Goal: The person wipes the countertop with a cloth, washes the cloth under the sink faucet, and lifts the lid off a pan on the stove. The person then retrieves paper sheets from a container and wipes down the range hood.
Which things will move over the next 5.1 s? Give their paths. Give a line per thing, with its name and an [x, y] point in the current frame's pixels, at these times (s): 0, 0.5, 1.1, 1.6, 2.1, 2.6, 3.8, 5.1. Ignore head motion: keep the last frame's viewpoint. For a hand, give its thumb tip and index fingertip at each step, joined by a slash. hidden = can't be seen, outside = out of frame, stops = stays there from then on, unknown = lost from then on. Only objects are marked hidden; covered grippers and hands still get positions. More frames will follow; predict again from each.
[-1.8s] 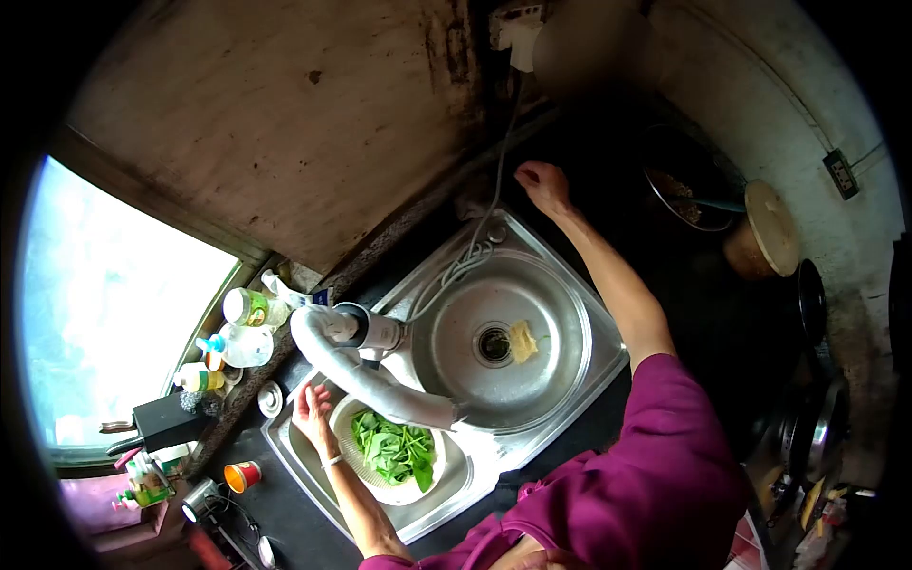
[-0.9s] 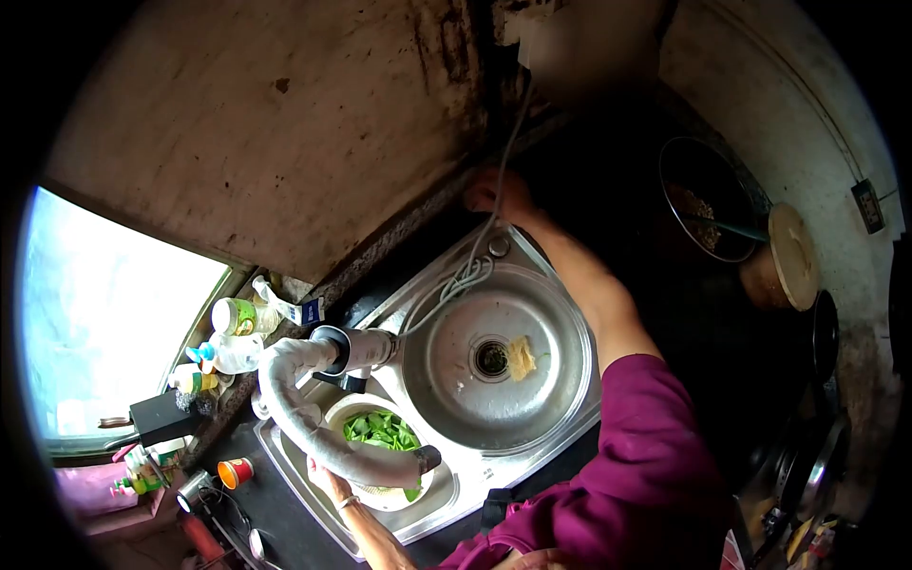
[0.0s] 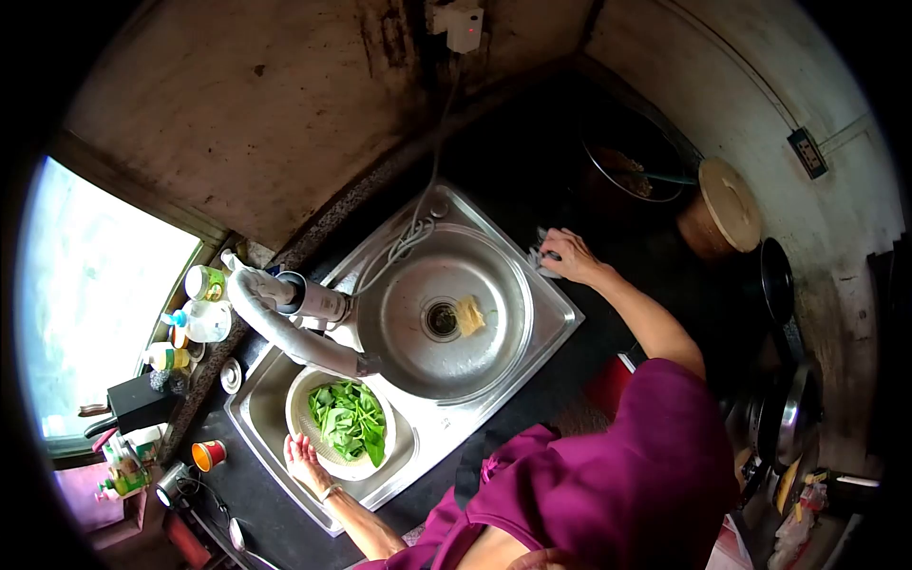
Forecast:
gray cleaning cloth: [543, 254] [511, 198] [603, 313] [605, 302] [615, 305] [499, 439] [441, 355] [417, 364]
left hand: [290, 443]/[288, 435] [306, 454]/[302, 445] [323, 452]/[319, 443] [531, 428]/[535, 419] [545, 454]/[549, 444] [508, 487]/[513, 479] [319, 354]/[288, 359] [317, 326]/[295, 322]
right hand: [545, 260]/[546, 253] [509, 194]/[510, 185] [602, 309]/[597, 302] [605, 305]/[600, 295] [614, 304]/[613, 293] [501, 436]/[496, 428] [446, 316]/[426, 334] [417, 333]/[405, 341]

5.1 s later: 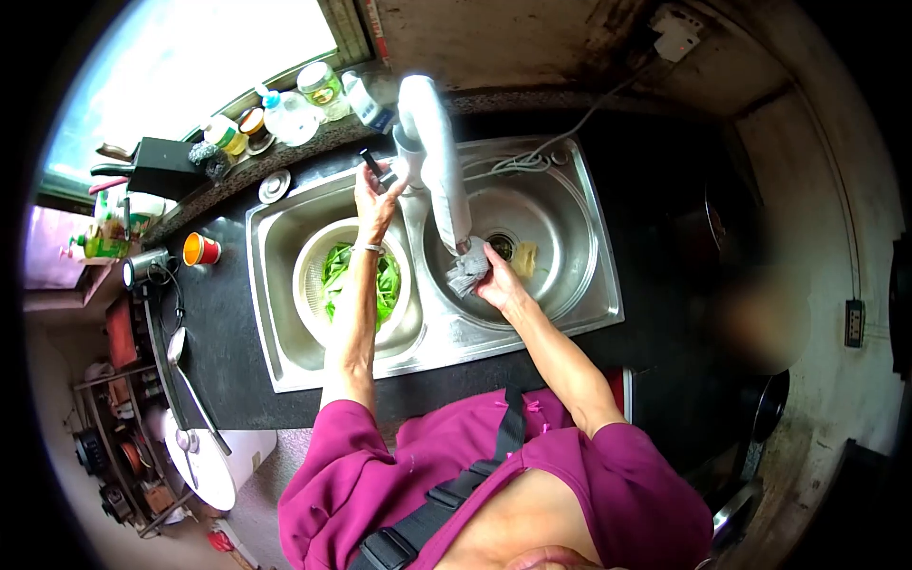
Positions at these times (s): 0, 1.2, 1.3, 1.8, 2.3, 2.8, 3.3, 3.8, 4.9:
gray cleaning cloth: [469, 269] [497, 289] [499, 286] [491, 275] [512, 258] [509, 256] [502, 269] [497, 268] [490, 268]
white wrapped faucet spout: [432, 135] [426, 119] [440, 123] [456, 115] [469, 113] [439, 125] stops
black faucet lever: [375, 167] [391, 182] stops
left hand: [405, 180]/[384, 165] [407, 122]/[432, 59] [415, 126]/[447, 59] [446, 98]/[435, 76] [457, 97]/[440, 78] [431, 124]/[379, 78] [483, 263]/[492, 263] [493, 260]/[496, 266] [489, 267]/[495, 267]
right hand: [485, 243]/[466, 244] [514, 275]/[500, 270] [517, 274]/[503, 270] [508, 261]/[495, 258] [546, 246]/[523, 239] [529, 251]/[519, 245] [504, 271]/[502, 264] [493, 265]/[497, 265] [493, 260]/[496, 270]

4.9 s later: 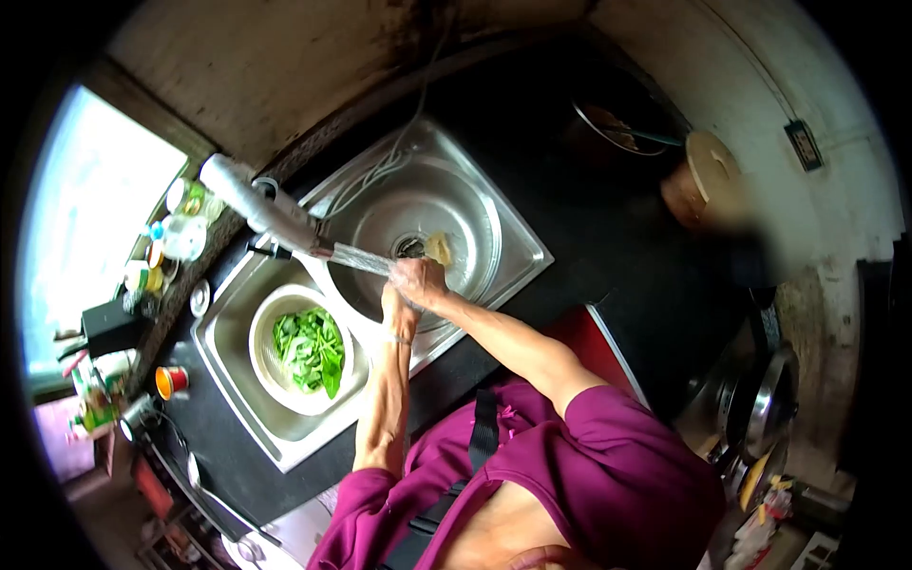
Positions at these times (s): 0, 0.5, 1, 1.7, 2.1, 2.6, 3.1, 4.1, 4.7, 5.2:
gray cleaning cloth: [402, 276] [399, 279] [403, 284] [409, 281] [409, 276] [410, 272] [447, 275] [452, 247] [471, 259] [451, 263]
left hand: [406, 275]/[413, 272] [395, 266]/[405, 266] [396, 275]/[395, 271] [380, 257]/[395, 255] [421, 282]/[432, 272] [440, 282]/[422, 271] [459, 275]/[462, 277] [467, 251]/[454, 252] [325, 298]/[324, 297] [242, 245]/[270, 237]
right hand: [394, 270]/[403, 277] [395, 274]/[401, 276] [394, 287]/[401, 278] [401, 268]/[399, 260] [402, 268]/[393, 268] [403, 258]/[402, 261] [424, 254]/[406, 249] [439, 223]/[436, 214] [451, 219]/[446, 220] [417, 225]/[412, 224]

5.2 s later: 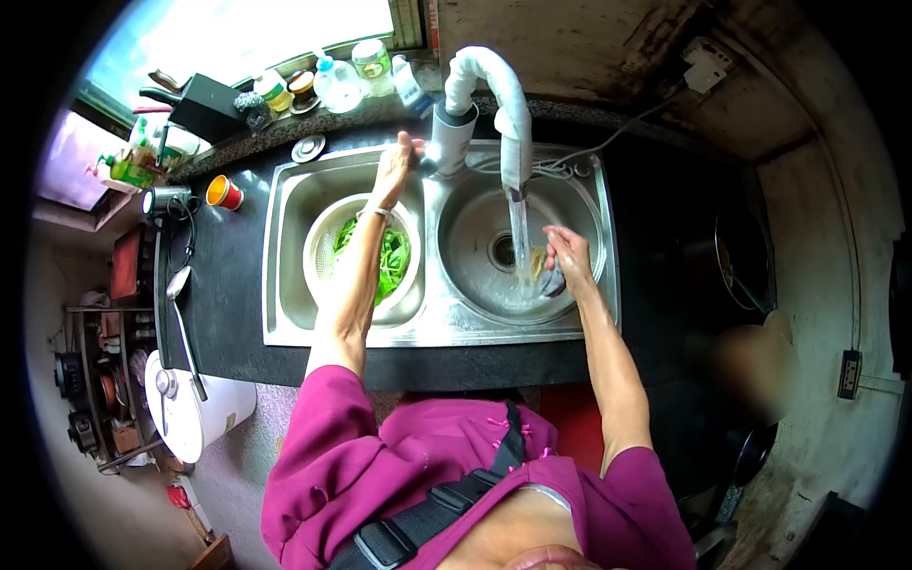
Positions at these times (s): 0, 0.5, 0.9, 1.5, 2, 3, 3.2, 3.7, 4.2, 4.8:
gray cleaning cloth: [553, 279] [547, 249] [541, 222] [531, 181] [520, 287] [493, 305] [447, 319] [322, 408] [246, 444] [315, 453]
left hand: [400, 134]/[422, 147] [407, 132]/[420, 150] [398, 124]/[419, 148] [390, 139]/[412, 154] [526, 288]/[523, 270] [470, 312]/[460, 289] [413, 322]/[399, 320] [311, 413]/[298, 394] [243, 428]/[233, 426] [282, 445]/[288, 425]
right hand: [550, 231]/[544, 228] [444, 132]/[452, 95] [441, 134]/[449, 95] [523, 136]/[525, 127] [542, 256]/[536, 249] [532, 300]/[521, 294] [493, 291]/[485, 282] [331, 389]/[323, 378] [264, 470]/[256, 465] [253, 462]/[239, 466]

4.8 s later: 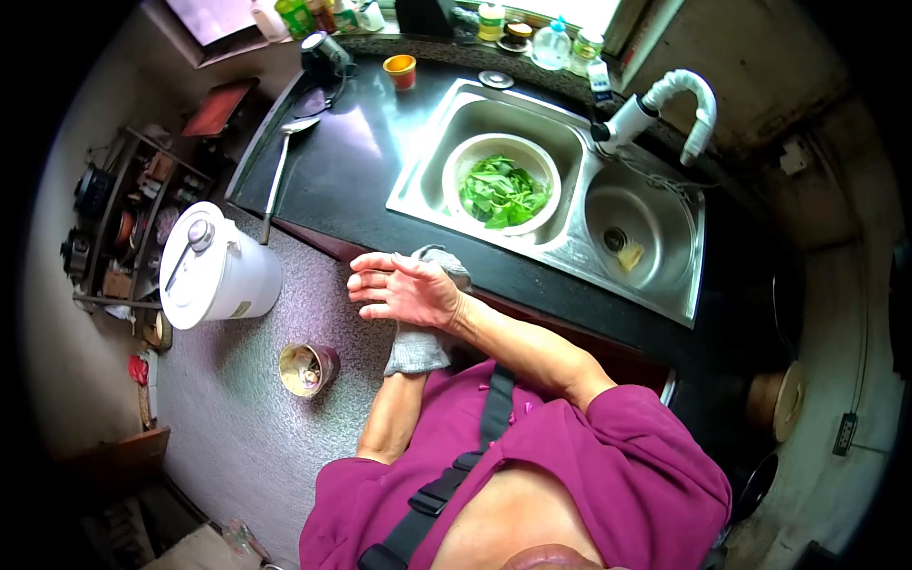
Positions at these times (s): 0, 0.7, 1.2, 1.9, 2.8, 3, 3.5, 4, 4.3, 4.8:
gray cleaning cloth: [426, 313] [511, 314] [582, 313] [632, 346] [517, 282] [505, 279] [614, 324] [452, 291] [491, 279] [640, 245]
left hand: [392, 289]/[409, 272] [522, 267]/[546, 275] [615, 323]/[621, 297] [620, 340]/[627, 350] [460, 295]/[459, 297] [453, 309]/[455, 313] [466, 344]/[467, 347] [462, 340]/[456, 319] [492, 285]/[495, 279] [645, 216]/[645, 209]
right hand: [399, 260]/[357, 268] [522, 169]/[502, 162] [584, 244]/[583, 232] [676, 330]/[667, 329] [502, 285]/[518, 263] [494, 298]/[485, 282] [606, 320]/[606, 305] [469, 290]/[458, 278] [512, 288]/[512, 264] [639, 288]/[641, 268]

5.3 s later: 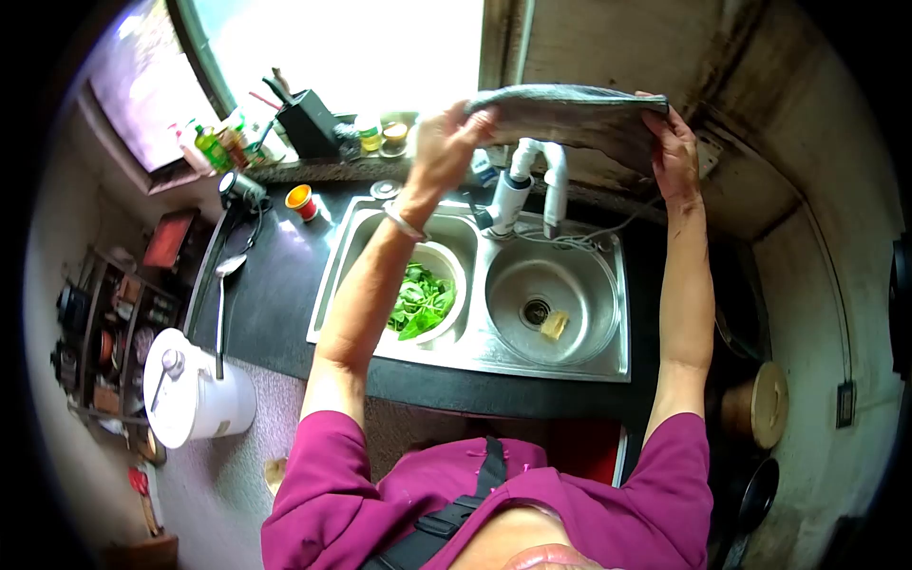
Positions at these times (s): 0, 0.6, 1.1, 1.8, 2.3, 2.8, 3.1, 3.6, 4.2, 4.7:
gray cleaning cloth: [570, 118] [546, 163] stops
long metal spatula: [221, 313] [221, 313] [221, 313] [230, 340] [516, 489] outside [676, 554] [716, 545] outside outside
left hand: [490, 117]/[493, 119] [366, 324]/[365, 321] [228, 369]/[204, 363] [243, 393]/[240, 397] [443, 541]/[441, 534] outside outside/[601, 563] outside outside outside
right hand: [646, 119]/[637, 102] [576, 256]/[568, 250] [472, 310]/[468, 304] [371, 416]/[367, 411] [447, 552]/[456, 538] outside outside outside unknown

